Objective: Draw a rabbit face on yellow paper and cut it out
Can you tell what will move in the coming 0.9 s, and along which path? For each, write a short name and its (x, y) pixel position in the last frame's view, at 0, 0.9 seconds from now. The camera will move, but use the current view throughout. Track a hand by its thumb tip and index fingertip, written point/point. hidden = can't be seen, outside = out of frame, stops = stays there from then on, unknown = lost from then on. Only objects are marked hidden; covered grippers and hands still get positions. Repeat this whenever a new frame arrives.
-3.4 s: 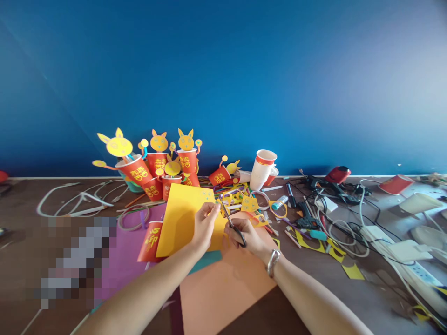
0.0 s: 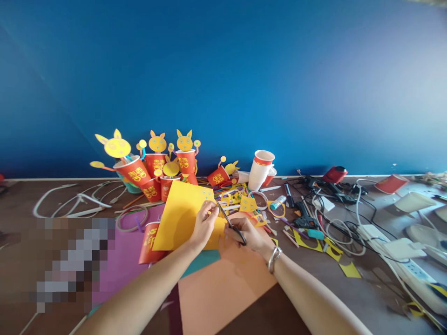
left hand: (218, 208)/(216, 215) (227, 219)/(229, 223)
right hand: (225, 232)/(228, 236) (231, 220)/(231, 213)

